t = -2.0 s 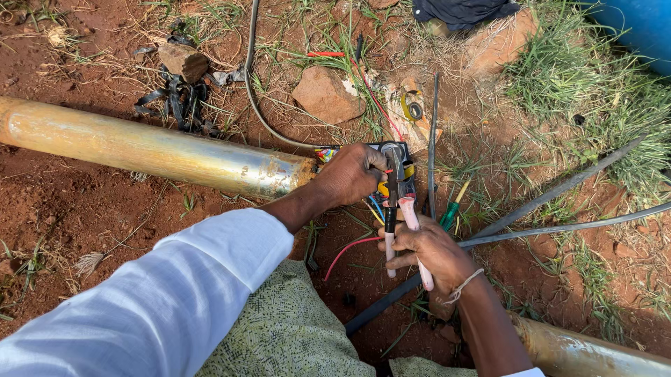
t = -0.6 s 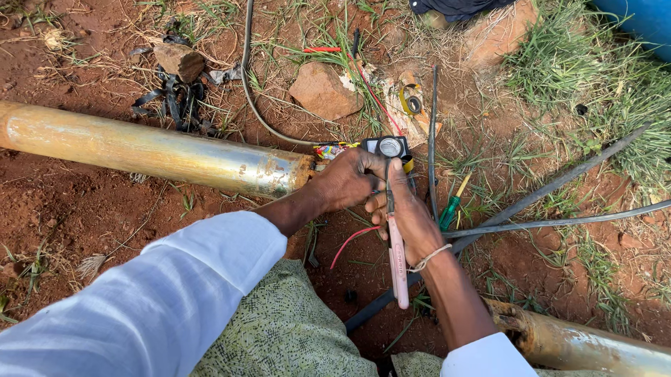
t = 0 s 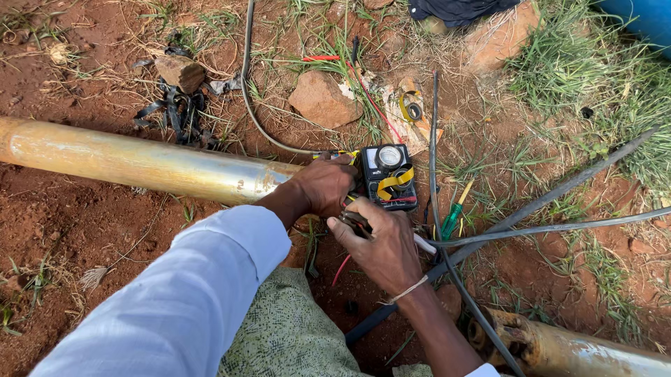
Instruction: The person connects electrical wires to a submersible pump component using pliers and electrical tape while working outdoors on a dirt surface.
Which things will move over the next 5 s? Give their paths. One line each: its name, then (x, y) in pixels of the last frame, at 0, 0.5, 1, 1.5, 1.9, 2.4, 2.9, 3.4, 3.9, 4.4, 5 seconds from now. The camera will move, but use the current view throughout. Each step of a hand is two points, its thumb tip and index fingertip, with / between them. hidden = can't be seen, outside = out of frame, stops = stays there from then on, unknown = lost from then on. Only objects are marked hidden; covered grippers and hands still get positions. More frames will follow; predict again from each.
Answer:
pliers with pink handles: (362, 226) (359, 234) (361, 236) (399, 323) (468, 260) (411, 213) (399, 229) (406, 228) (493, 251) (456, 259) (407, 280)
flat grey cable with red, yellow and blue wires: (461, 242) (455, 238) (455, 239) (454, 230) (487, 232) (468, 235) (462, 232) (461, 225) (450, 225) (487, 223) (476, 218)
left hand: (341, 211)/(340, 195) (338, 211)/(337, 201) (342, 212)/(340, 196) (340, 188)/(335, 180) (342, 179)/(336, 178) (349, 195)/(340, 181) (353, 203)/(365, 188) (366, 209)/(368, 205) (369, 206)/(368, 197) (373, 206)/(366, 202) (391, 230)/(386, 211)
right hand: (333, 218)/(351, 217) (331, 230)/(346, 227) (337, 236)/(349, 229) (375, 260)/(395, 276) (438, 241)/(440, 242) (392, 208)/(400, 210) (381, 219)/(389, 224) (386, 217)/(392, 219) (499, 174)/(495, 179) (448, 270)/(428, 250) (401, 314)/(404, 290)

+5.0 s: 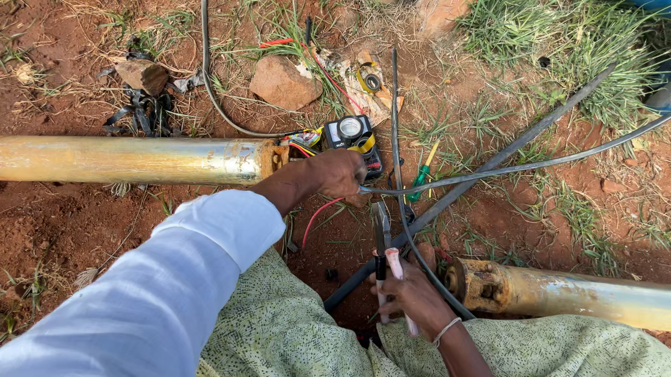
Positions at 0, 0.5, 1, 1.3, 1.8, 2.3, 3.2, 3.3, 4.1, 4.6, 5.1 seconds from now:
pliers with pink handles: (386, 251) (372, 241) (370, 240) (372, 240) (371, 237) (378, 242) (395, 235) (390, 226) (391, 178) (379, 177) (393, 180)
flat grey cable with red, yellow and blue wires: (440, 182) (439, 185) (438, 184) (437, 183) (433, 183) (431, 202) (441, 175) (438, 163) (394, 237) (396, 247) (396, 247)
left hand: (363, 205)/(358, 188) (354, 197)/(355, 192) (357, 191)/(355, 190) (358, 182)/(355, 186) (378, 149)/(358, 150) (368, 145)/(353, 147) (327, 155)/(324, 147) (352, 179)/(355, 161) (362, 179)/(371, 166) (364, 183)/(375, 174) (361, 180)/(374, 171)
right hand: (381, 282)/(385, 262) (364, 269)/(363, 243) (364, 273)/(367, 254) (366, 272)/(371, 259) (359, 267)/(361, 257) (375, 289)/(374, 278) (412, 272)/(387, 260) (411, 269)/(386, 260) (413, 219)/(407, 156) (406, 204)/(384, 148) (389, 205)/(401, 180)

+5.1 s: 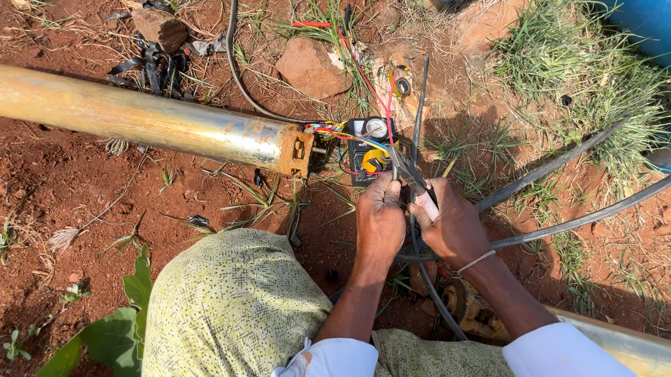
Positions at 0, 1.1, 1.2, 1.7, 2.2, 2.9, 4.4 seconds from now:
pliers with pink handles: (418, 188) (424, 191) (423, 196) (423, 196) (424, 201) (429, 209) (435, 188)
flat grey cable with red, yellow and blue wires: (419, 258) (413, 237) (413, 239) (418, 229) (413, 236) (406, 221) (413, 214)
left hand: (395, 184)/(408, 177) (402, 192)/(405, 191) (401, 193)/(402, 191) (400, 198)/(395, 197) (403, 194)/(403, 192) (403, 188)/(405, 190) (403, 197)/(406, 193)
right hand: (410, 212)/(426, 190) (436, 228)/(443, 173) (437, 232)/(443, 177) (443, 230)/(450, 185) (418, 224)/(428, 206) (417, 233)/(414, 224) (461, 212)/(451, 172)

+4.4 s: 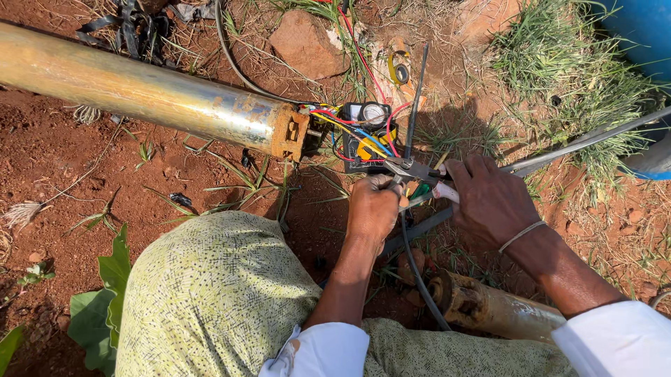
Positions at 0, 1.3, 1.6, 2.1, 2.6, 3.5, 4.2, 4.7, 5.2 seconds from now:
flat grey cable with red, yellow and blue wires: (409, 204) (404, 177) (413, 173) (409, 204) (407, 191) stops
left hand: (401, 186)/(403, 182) (395, 193)/(383, 161) (396, 188)/(396, 170) (402, 174)/(410, 160) (403, 177)/(408, 166) (404, 173)/(413, 165) (404, 176)/(411, 165) (394, 183)/(404, 163) (401, 175)/(405, 160)
right hand: (458, 205)/(452, 164) (425, 217)/(430, 198) (424, 204)/(418, 196) (421, 216)/(434, 174) (422, 210)/(439, 161) (428, 202)/(444, 152) (427, 205)/(444, 155) (432, 192)/(445, 155) (422, 199)/(434, 182)

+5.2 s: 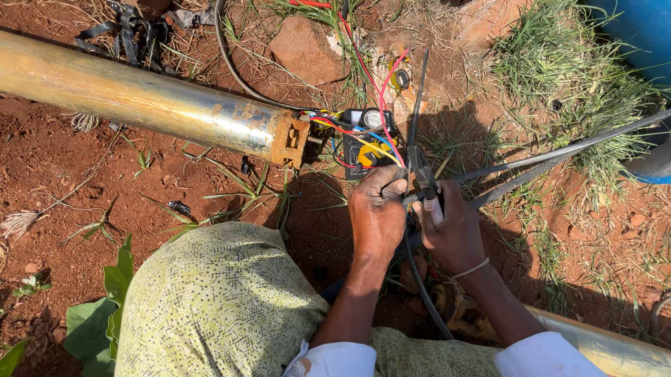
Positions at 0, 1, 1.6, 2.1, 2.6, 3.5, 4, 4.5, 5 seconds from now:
pliers with pink handles: (428, 191) (428, 180) (430, 180) (436, 197) (447, 175) (429, 173) (425, 177) (450, 182) (438, 166)
flat grey cable with red, yellow and blue wires: (410, 197) (403, 174) (403, 183) (415, 192) (403, 174) (395, 180) (393, 181) (409, 198) (409, 261)
left hand: (402, 184)/(405, 170) (394, 191)/(403, 175) (408, 188)/(373, 151) (403, 188)/(403, 172) (402, 182)/(408, 175) (396, 198)/(363, 143) (393, 187)/(359, 141) (385, 191)/(388, 170) (389, 170)/(401, 166)
right hand: (422, 208)/(434, 191) (447, 215)/(453, 156) (461, 207)/(453, 158) (418, 219)/(418, 201) (454, 203)/(461, 155) (462, 215)/(443, 149) (460, 206)/(450, 164) (431, 200)/(424, 197) (441, 192)/(447, 150)

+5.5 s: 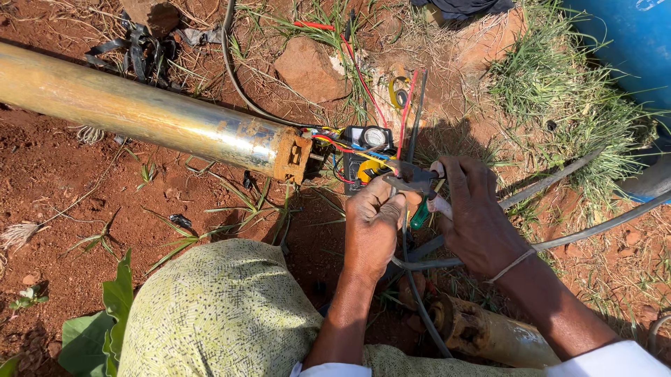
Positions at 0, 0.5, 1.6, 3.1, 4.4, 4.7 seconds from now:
pliers with pink handles: (431, 186) (430, 189) (454, 216) (420, 329) stops
flat grey cable with red, yellow and blue wires: (414, 265) (413, 285) (406, 249) (377, 234) (374, 236) (440, 243)
left hand: (402, 195)/(416, 185) (402, 207)/(410, 183) (392, 195)/(407, 195) (372, 227)/(371, 229) (351, 223)/(346, 218) (353, 207)/(360, 198)
right hand: (441, 214)/(439, 161) (444, 212)/(439, 157) (440, 233)/(428, 220) (351, 163)/(369, 174) (369, 199)/(373, 208) (369, 209)/(373, 222)

